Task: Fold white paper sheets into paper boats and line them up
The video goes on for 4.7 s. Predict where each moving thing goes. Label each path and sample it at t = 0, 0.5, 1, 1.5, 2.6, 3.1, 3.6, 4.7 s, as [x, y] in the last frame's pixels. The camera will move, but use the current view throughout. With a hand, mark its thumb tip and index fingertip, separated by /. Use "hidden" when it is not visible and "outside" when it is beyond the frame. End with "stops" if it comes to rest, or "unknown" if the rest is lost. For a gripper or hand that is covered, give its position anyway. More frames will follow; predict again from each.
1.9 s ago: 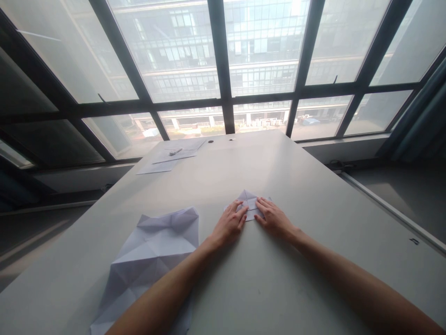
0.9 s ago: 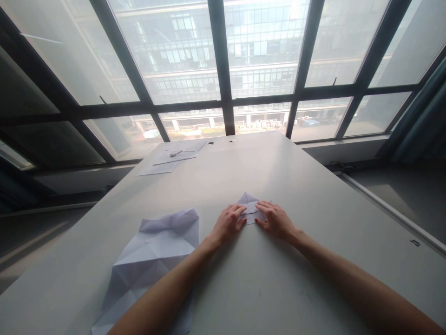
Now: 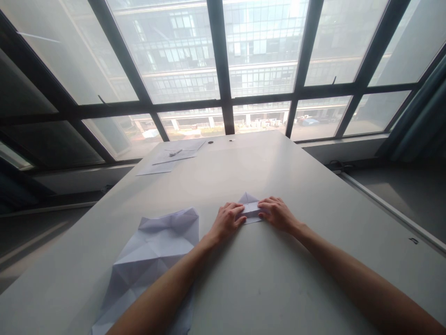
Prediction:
small folded white paper: [250, 208] [250, 199] [252, 206] stops
left hand: [245, 218]/[248, 209] [238, 206]/[242, 203] [256, 226]/[254, 206] [256, 225]/[257, 206] [255, 227]/[255, 207] [253, 226]/[254, 206] [252, 224]/[250, 207] [237, 207]/[236, 204]
right hand: [260, 214]/[257, 210] [266, 202]/[259, 202] [258, 211]/[258, 212] [252, 223]/[247, 206] [251, 223]/[246, 207] [252, 222]/[248, 206] [257, 212]/[252, 215] [262, 208]/[260, 205]

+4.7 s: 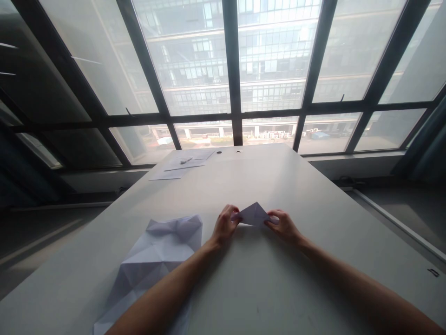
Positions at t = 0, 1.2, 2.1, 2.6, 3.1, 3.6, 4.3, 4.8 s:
small folded white paper: [254, 215] [259, 210] [260, 209] [260, 209] [259, 210] [256, 205] [255, 203] [253, 201]
right hand: [266, 220]/[264, 217] [272, 212]/[271, 213] [272, 212]/[271, 212] [272, 212]/[272, 213] [270, 214]/[271, 214] [280, 204]/[275, 202] [278, 207]/[281, 206] [273, 212]/[272, 206]

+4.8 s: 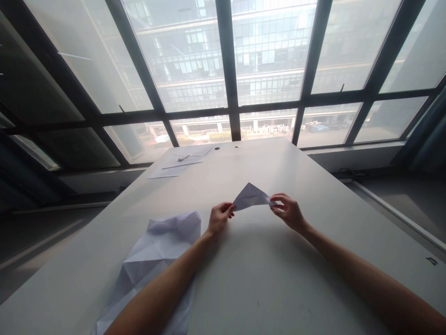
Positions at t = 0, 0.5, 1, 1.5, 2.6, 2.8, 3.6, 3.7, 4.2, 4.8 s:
small folded white paper: [251, 197] [252, 198] [252, 199] [253, 199] [251, 198] [251, 198] [254, 207] [254, 209] [256, 214] [253, 223]
left hand: [237, 206]/[236, 207] [238, 207]/[237, 208] [237, 206]/[236, 206] [236, 205]/[235, 206] [235, 205]/[234, 205] [235, 204]/[234, 205] [237, 214]/[240, 204] [238, 219]/[244, 207] [245, 221]/[246, 223] [250, 233]/[260, 222]
right hand: [271, 207]/[270, 202] [275, 201]/[273, 203] [271, 205]/[271, 209] [270, 209]/[269, 212] [276, 200]/[273, 201] [272, 204]/[272, 202] [274, 208]/[272, 205] [276, 209]/[273, 206] [276, 209]/[274, 211] [267, 214]/[259, 211]

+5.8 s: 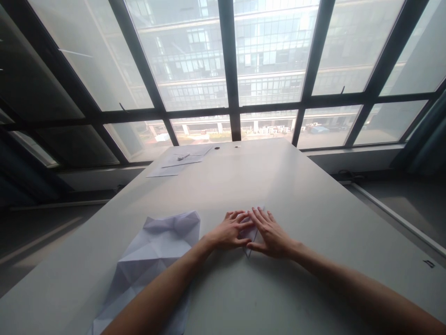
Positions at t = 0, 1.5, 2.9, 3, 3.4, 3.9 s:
right hand: [249, 246]/[248, 212] [257, 223]/[257, 208] [257, 257]/[250, 213] [255, 251]/[250, 213] [253, 241]/[253, 211] [260, 219]/[259, 208]

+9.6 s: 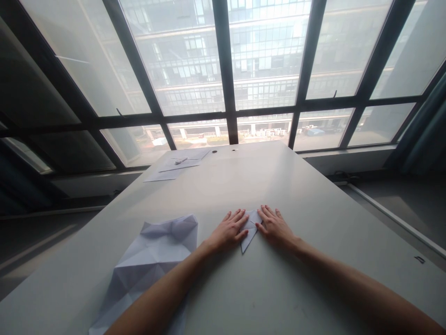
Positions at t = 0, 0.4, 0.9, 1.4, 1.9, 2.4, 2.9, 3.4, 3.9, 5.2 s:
small folded white paper: [251, 227] [251, 227] [251, 227] [249, 220] [250, 218] [250, 218] [248, 223] [249, 228] stops
right hand: [256, 224]/[257, 210] [256, 224]/[257, 210] [256, 224]/[257, 210] [259, 223]/[258, 212] [255, 222]/[258, 217] [259, 216]/[261, 201] [258, 219]/[250, 211] [256, 229]/[248, 218] [256, 229]/[249, 216] [256, 233]/[246, 229]

